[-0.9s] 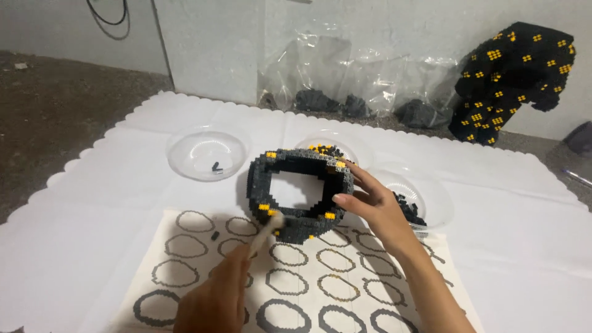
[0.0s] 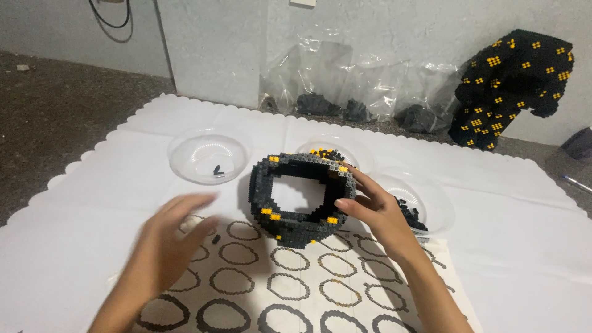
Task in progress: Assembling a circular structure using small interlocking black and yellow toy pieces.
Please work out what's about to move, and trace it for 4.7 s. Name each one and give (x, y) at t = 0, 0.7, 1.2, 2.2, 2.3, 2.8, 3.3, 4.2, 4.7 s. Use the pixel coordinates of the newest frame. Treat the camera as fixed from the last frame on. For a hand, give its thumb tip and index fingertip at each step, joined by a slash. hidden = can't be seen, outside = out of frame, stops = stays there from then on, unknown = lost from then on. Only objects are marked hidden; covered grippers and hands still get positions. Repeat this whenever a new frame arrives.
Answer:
small black brick: (216, 239) (216, 239) (216, 239) hidden hidden hidden (266, 196) (269, 203) hidden
left hand: (214, 223)/(211, 194) (272, 198)/(277, 153) (270, 203)/(277, 155) (230, 250)/(236, 239) (239, 243)/(247, 238) (256, 216)/(265, 209) (259, 202)/(269, 192) (263, 209)/(271, 199) (283, 223)/(279, 220)
right hand: (341, 204)/(350, 170) (346, 200)/(357, 176) (347, 200)/(354, 178) (352, 195)/(362, 180) stops

